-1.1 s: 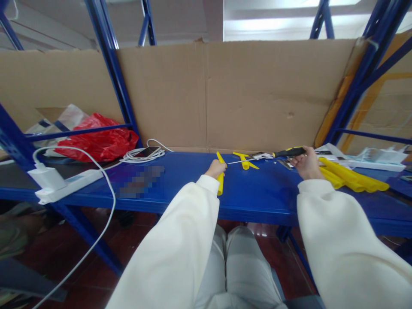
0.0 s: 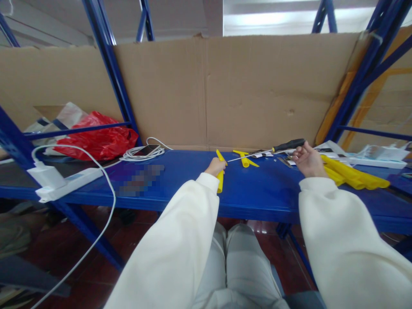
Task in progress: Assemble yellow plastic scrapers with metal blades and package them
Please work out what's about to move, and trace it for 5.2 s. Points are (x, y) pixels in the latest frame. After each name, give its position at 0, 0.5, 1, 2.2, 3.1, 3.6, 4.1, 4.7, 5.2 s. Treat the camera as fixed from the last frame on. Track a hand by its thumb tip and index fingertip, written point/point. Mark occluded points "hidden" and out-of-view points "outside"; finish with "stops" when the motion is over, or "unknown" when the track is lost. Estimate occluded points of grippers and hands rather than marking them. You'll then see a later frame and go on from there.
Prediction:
black and yellow screwdriver: (275, 149) (276, 151) (276, 150) (276, 148) (276, 149) (275, 149) (272, 150) (278, 155) (272, 164)
left hand: (225, 164)/(228, 164) (225, 164)/(229, 164) (225, 164)/(228, 165) (225, 164)/(228, 165) (225, 164)/(228, 164) (224, 164)/(227, 165) (225, 163)/(225, 164) (222, 160)/(221, 158) (222, 164)/(224, 151)
right hand: (301, 137)/(302, 145) (302, 138)/(307, 149) (302, 139)/(306, 148) (301, 135)/(305, 145) (299, 136)/(305, 147) (300, 133)/(303, 145) (298, 137)/(301, 147) (299, 140)/(307, 150) (287, 153)/(290, 156)

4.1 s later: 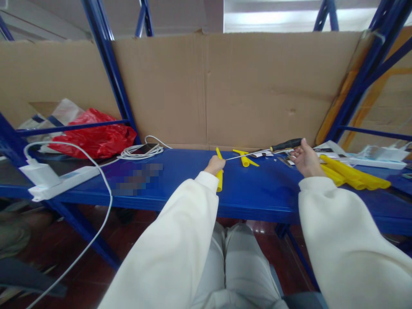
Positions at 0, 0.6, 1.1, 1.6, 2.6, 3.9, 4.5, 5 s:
black and yellow screwdriver: (273, 149) (279, 154) (272, 163) (268, 169) stops
yellow plastic T-shaped scraper: (220, 169) (217, 166) (219, 165) (223, 165) (231, 164) (230, 165) (235, 159) (236, 154)
left hand: (224, 162)/(225, 163) (222, 159)/(220, 157) (221, 163)/(224, 150) unknown
right hand: (298, 136)/(301, 146) (299, 139)/(308, 149) (287, 152)/(290, 155) unknown

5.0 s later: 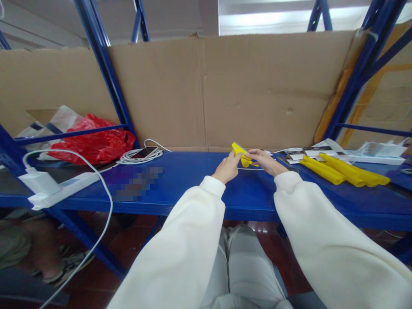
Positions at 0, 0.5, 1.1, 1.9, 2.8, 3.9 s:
yellow plastic T-shaped scraper: (236, 155) (238, 157) (227, 167) (229, 167) (229, 169) (233, 171)
left hand: (233, 164)/(242, 154) (233, 164)/(245, 156) (230, 158)/(229, 146) (232, 159)/(230, 148) (234, 160)/(231, 149) (243, 166)/(242, 153)
right hand: (242, 154)/(247, 154) (247, 152)/(249, 155) (281, 163)/(276, 162) (277, 163)/(273, 163) (268, 162)/(272, 162) (234, 150)/(242, 155)

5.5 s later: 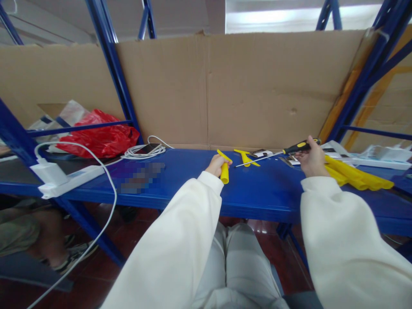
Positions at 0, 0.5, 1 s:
right hand: (303, 137)/(306, 142) (319, 131)/(311, 146) unknown

